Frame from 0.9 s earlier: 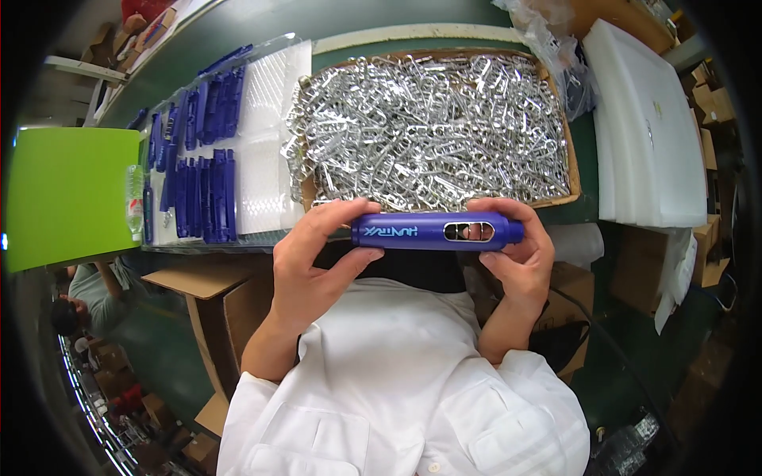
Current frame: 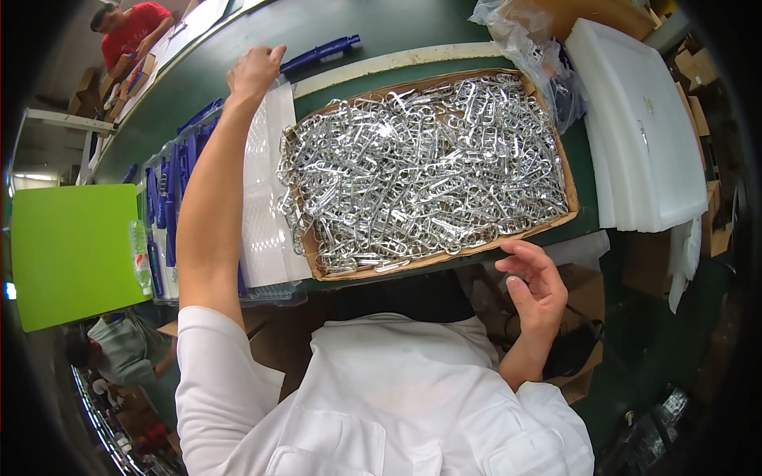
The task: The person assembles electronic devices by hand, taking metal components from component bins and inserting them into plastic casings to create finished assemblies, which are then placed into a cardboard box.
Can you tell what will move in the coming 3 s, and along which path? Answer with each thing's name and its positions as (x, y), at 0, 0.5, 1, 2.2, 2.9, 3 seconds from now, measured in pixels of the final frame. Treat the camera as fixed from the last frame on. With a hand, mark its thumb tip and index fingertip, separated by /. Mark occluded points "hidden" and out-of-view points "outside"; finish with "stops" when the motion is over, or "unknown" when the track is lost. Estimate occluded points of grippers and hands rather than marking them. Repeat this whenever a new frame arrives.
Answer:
blue plastic casing with empty oval opening: hidden hidden hidden (297, 368) (291, 422) (295, 420)
small chrome component: hidden hidden (421, 135) (431, 147) hidden hidden
left hand: (283, 48)/(271, 55) outside (200, 401)/(190, 392) (304, 382)/(294, 377) (297, 439)/(266, 429) (298, 437)/(269, 425)
right hand: (507, 279)/(514, 247) (457, 291)/(454, 261) (429, 148)/(427, 126) (432, 161)/(435, 135) (317, 404)/(318, 403) (321, 401)/(321, 401)

